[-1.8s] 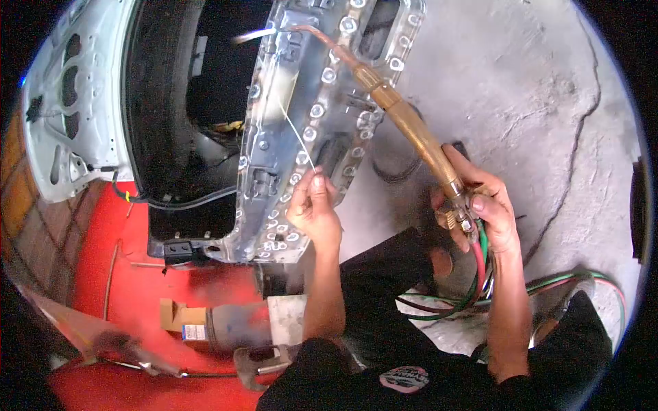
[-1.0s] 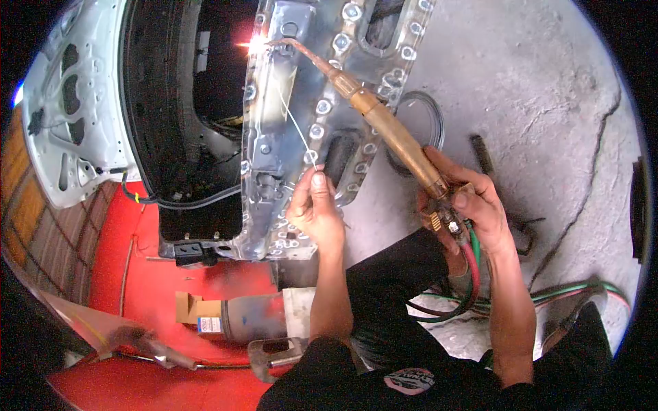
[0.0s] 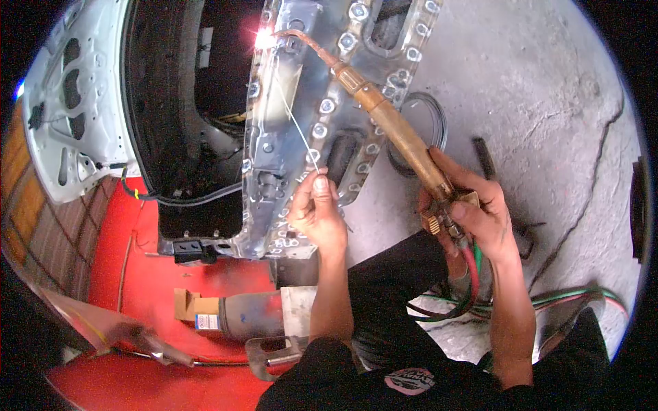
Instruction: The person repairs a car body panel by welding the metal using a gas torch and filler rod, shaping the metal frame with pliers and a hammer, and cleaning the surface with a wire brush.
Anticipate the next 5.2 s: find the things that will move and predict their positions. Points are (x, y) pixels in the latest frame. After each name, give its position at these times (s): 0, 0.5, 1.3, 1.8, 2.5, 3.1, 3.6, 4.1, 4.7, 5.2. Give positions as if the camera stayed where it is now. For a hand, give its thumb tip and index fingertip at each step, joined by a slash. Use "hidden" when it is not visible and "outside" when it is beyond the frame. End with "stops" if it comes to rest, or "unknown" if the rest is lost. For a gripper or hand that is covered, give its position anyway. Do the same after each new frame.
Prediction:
right hand: (452, 209)/(430, 159) (442, 219)/(428, 165) (439, 222)/(426, 167) (438, 221)/(426, 167) (437, 222)/(426, 166) (436, 224)/(424, 167) (431, 231)/(424, 166) stops

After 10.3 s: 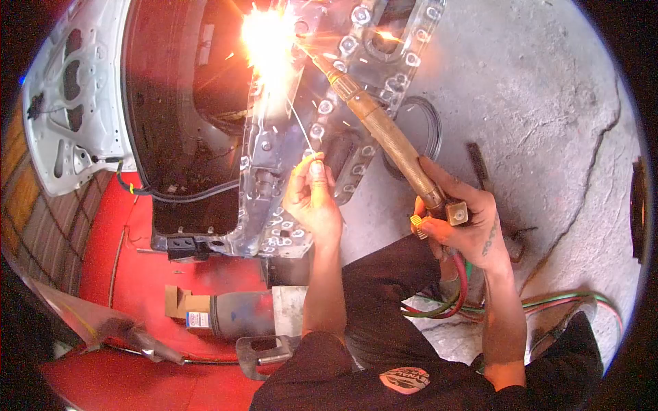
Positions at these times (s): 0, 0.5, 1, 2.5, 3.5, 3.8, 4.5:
right hand: (422, 228)/(421, 165) (428, 227)/(422, 169) (439, 215)/(423, 170) stops

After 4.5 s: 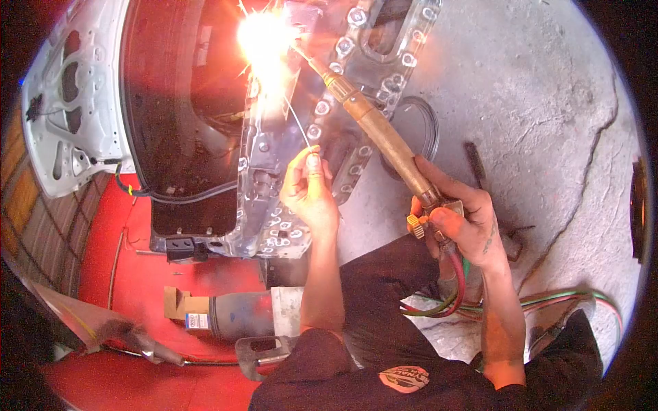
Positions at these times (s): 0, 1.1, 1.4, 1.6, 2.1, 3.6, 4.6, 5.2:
brass gas welding torch: (379, 129) (369, 61) (296, 39) outside (110, 17) (141, 9) stops
thin filler rod wire: (300, 126) (444, 157) (472, 132) (456, 166) (246, 181) (228, 144) stops
left hand: (312, 155)/(314, 148) (439, 163)/(446, 150) (465, 144)/(467, 138) (449, 187)/(454, 180) (236, 210)/(239, 197) (218, 155)/(228, 149) stops
right hand: (435, 214)/(419, 169) (462, 271)/(432, 116) (251, 212)/(279, 20) unknown

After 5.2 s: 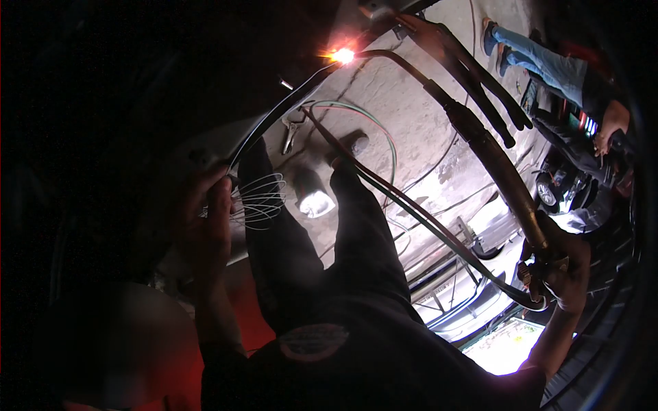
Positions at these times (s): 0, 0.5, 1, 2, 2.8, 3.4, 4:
right hand: (540, 269)/(532, 212) (542, 267)/(532, 210) (545, 267)/(532, 207) (556, 273)/(535, 212) (554, 276)/(537, 209) (555, 289)/(540, 207) (556, 287)/(539, 206)

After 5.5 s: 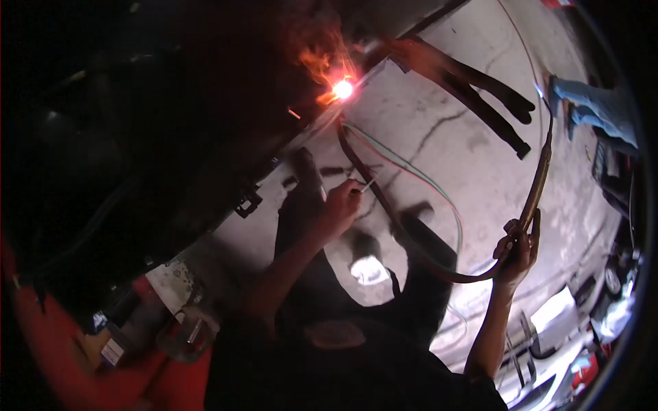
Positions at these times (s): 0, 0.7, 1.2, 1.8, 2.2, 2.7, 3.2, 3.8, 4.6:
brass gas welding torch: (535, 190) (442, 151) (471, 227) (383, 277) (373, 274) (382, 274) (385, 239) (405, 185) (402, 159)
thin filler rod wire: (367, 185) (374, 170) (382, 214) (370, 282) (364, 279) (367, 283) (362, 247) (354, 147) (353, 142)
left hand: (360, 195)/(360, 191) (382, 160)/(391, 156) (387, 211)/(394, 209) (390, 281)/(389, 277) (382, 278)/(382, 268) (391, 283)/(391, 273) (384, 235)/(386, 222) (349, 169)/(345, 153) (353, 166)/(350, 158)
right hand: (524, 229)/(534, 210) (446, 170)/(446, 154) (456, 254)/(473, 231) (384, 293)/(393, 288) (390, 299)/(390, 297) (370, 286)/(375, 266) (378, 265)/(388, 238) (411, 219)/(404, 192) (413, 199)/(404, 174)

